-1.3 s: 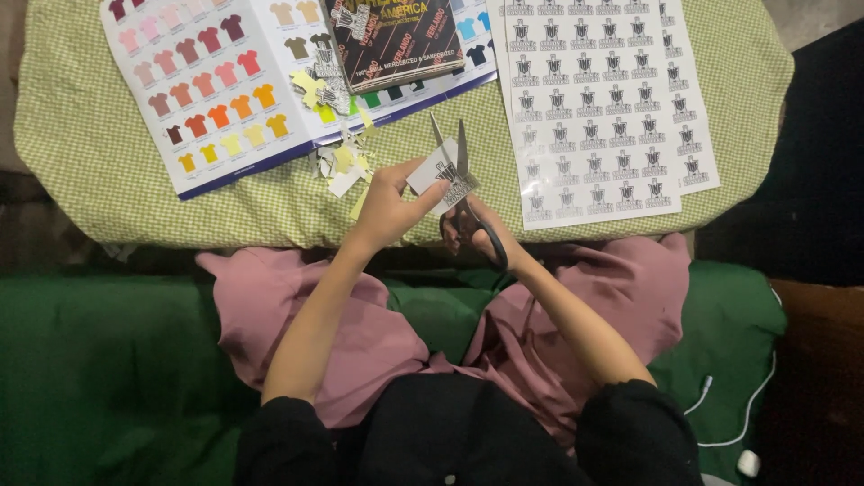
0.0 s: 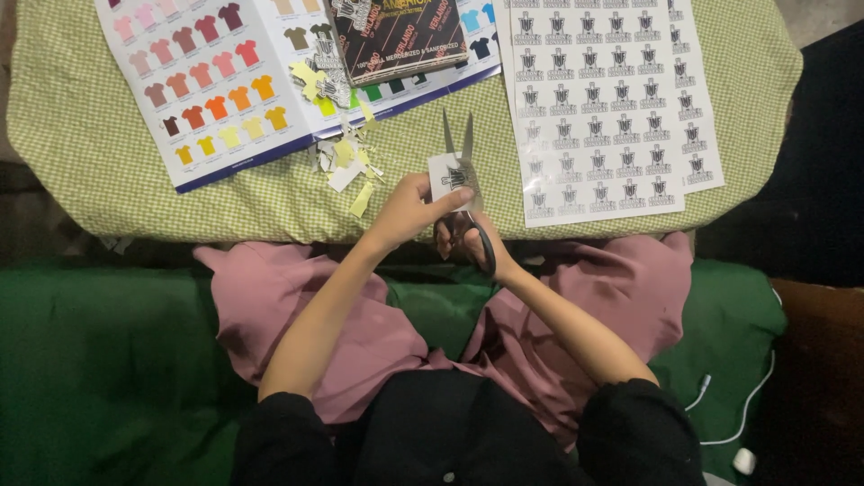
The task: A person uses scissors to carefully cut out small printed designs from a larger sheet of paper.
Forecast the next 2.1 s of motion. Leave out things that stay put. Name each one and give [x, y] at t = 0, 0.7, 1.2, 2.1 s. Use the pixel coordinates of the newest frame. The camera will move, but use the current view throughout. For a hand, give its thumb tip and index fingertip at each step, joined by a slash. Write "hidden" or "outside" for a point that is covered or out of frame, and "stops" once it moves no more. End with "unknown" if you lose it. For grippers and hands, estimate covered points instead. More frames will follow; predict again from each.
black-handled scissors: [463, 193] [465, 196] [517, 164] [479, 187]
small paper cutout with printed logo: [454, 178] [460, 182] [458, 176] [409, 113]
left hand: [468, 194]/[458, 206] [472, 197]/[458, 210] [469, 190]/[443, 211] [400, 129]/[403, 134]
right hand: [466, 237]/[435, 238] [464, 239]/[429, 212] [471, 201]/[487, 170] [480, 218]/[464, 196]

